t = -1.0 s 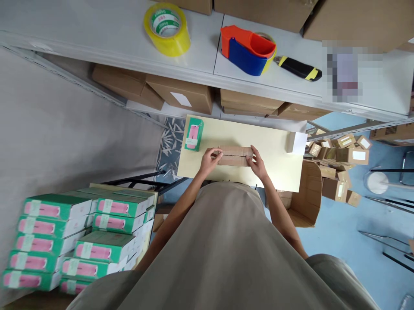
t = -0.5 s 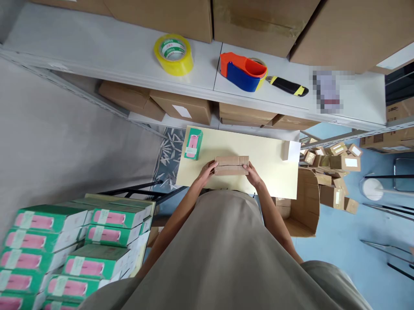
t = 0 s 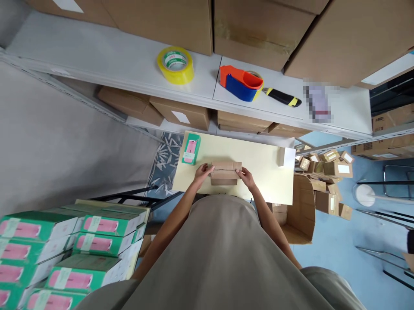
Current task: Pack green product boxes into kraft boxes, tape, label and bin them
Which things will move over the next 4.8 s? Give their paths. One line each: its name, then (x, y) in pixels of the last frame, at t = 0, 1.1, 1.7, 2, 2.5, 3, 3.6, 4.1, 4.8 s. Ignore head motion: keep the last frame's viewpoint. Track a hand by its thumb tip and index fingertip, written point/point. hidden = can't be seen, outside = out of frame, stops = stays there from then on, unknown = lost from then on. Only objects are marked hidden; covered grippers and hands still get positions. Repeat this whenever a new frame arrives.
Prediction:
small kraft box with white and blue label: (226, 172) (221, 165) (221, 165) (221, 165) (221, 165) (221, 165) (221, 165) (221, 165) (226, 174)
orange and blue tape dispenser: (241, 84) (235, 149) (231, 181) (232, 181) (246, 168) (240, 153) (239, 168) (237, 171) (236, 171)
left hand: (216, 166)/(210, 165) (226, 166)/(223, 163) (218, 168)/(217, 169) (219, 171)/(216, 172) (202, 158)/(200, 162) (208, 159)/(206, 165) (205, 166)/(203, 171) (210, 169)/(209, 171) (221, 166)/(221, 160)

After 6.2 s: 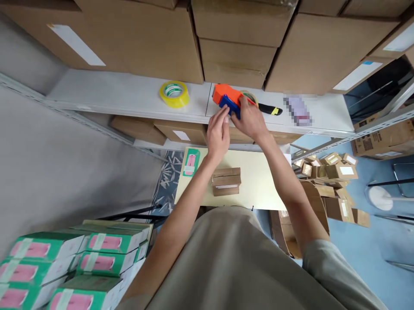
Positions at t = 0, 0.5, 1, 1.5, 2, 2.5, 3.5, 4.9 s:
small kraft box with white and blue label: (226, 181) (226, 181) (228, 179) (224, 172) (223, 180) (221, 183) (221, 178) (226, 181)
green product box with pink picture: (191, 163) (191, 163) (191, 163) (191, 163) (191, 163) (191, 163) (191, 163) (219, 171)
left hand: (226, 122)/(231, 109) (210, 166)/(210, 164) (223, 180)/(217, 183) (210, 188)/(212, 184) (208, 180)/(209, 177) (213, 190)/(211, 189) (212, 187)/(209, 182) (207, 182)/(210, 169)
right hand: (231, 111)/(238, 102) (236, 137)/(239, 123) (233, 178)/(239, 176) (236, 181)/(238, 180) (237, 177)/(236, 176) (231, 181)/(235, 178) (236, 176)/(237, 181) (241, 176)/(240, 178)

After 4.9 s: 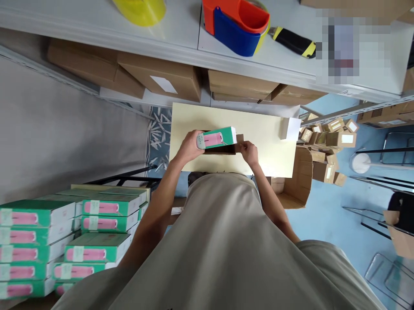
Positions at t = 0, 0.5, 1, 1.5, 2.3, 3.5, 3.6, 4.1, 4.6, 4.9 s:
small kraft box with white and blue label: (224, 149) (226, 152) (223, 154) (222, 153) (219, 149) (220, 140) (227, 144) (242, 164) (243, 156) (255, 166)
green product box with pink picture: (217, 138) (224, 142) (222, 143) (222, 143) (220, 143) (177, 124) (181, 129) (185, 130) stops
left hand: (202, 150)/(205, 134) (207, 148)/(215, 136) (207, 151)/(213, 136) (207, 151)/(213, 136) (202, 151)/(209, 135) (181, 137)/(168, 135) (185, 140)/(171, 136) (224, 157)/(224, 157) (248, 160)/(244, 160) (280, 169)/(272, 167)
right hand: (241, 144)/(239, 146) (241, 143)/(239, 145) (243, 146)/(239, 140) (237, 150)/(234, 135) (234, 152)/(232, 137) (229, 146)/(230, 153) (233, 150)/(233, 157) (250, 173)/(247, 180) (270, 170)/(266, 178) (291, 183)/(282, 188)

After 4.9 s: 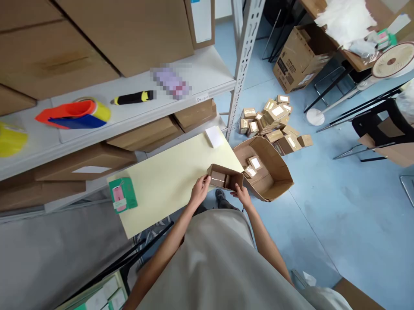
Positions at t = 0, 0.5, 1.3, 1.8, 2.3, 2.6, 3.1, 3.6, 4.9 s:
small kraft box with white and blue label: (226, 178) (279, 77) hidden hidden hidden hidden (236, 95) stops
kraft box with handwriting and white sticker: hidden hidden outside outside hidden hidden outside (143, 198) (145, 190)
left hand: (210, 176)/(210, 177) (249, 156)/(249, 144) outside outside outside unknown
right hand: (233, 179)/(233, 187) (282, 113)/(256, 110) outside outside outside outside (142, 240)/(145, 223) (185, 180)/(184, 184) (177, 187)/(176, 163)

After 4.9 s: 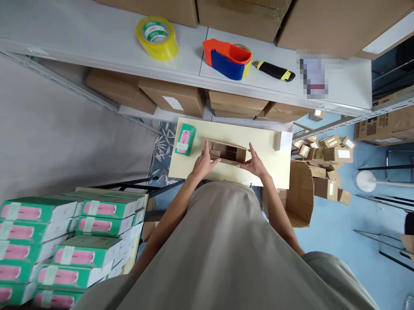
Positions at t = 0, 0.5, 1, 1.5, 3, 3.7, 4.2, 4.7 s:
orange and blue tape dispenser: (227, 59) (227, 59) (227, 59) (227, 59) (224, 171) (223, 177) (233, 173) (230, 166)
kraft box with handwriting and white sticker: (228, 153) (230, 146) (228, 159) (226, 163) stops
left hand: (218, 159)/(209, 142) (216, 141)/(217, 141) (211, 159)/(212, 153) (209, 144)/(210, 135) (209, 161)/(212, 160) (210, 168)/(211, 170) (205, 165)/(206, 167) (207, 158)/(207, 163)
right hand: (237, 164)/(247, 144) (243, 148)/(243, 143) (243, 157)/(243, 152) (244, 141)/(247, 135) (225, 182)/(227, 176) (222, 187)/(230, 182) (234, 179)/(246, 178) (229, 170)/(239, 170)

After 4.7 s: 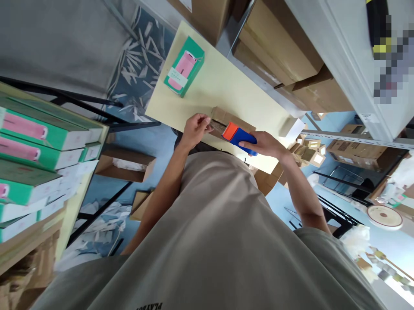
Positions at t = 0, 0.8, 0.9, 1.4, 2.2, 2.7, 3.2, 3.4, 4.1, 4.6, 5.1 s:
orange and blue tape dispenser: (240, 139) (235, 128) (235, 128) (239, 129) (257, 142) (288, 87) outside outside stops
kraft box with handwriting and white sticker: (225, 124) (225, 124) (225, 124) (226, 125) (231, 126) (235, 132) (235, 132) (235, 132) (234, 132) (232, 123) (239, 117)
left hand: (212, 115)/(207, 121) (211, 109)/(208, 115) (212, 110)/(210, 112) (217, 113)/(213, 110) (217, 113)/(212, 109) (278, 78)/(289, 62) (277, 57)/(295, 20) (222, 101)/(222, 94) (219, 126)/(215, 117) (204, 124)/(208, 116) (204, 101)/(207, 109)
right hand: (238, 143)/(247, 148) (229, 131)/(241, 133) (230, 131)/(242, 134) (234, 133)/(244, 138) (255, 146)/(259, 148) (290, 105)/(296, 97) outside (294, 89)/(307, 69) (245, 135)/(248, 135) (246, 135)/(244, 132) (264, 133)/(251, 126)

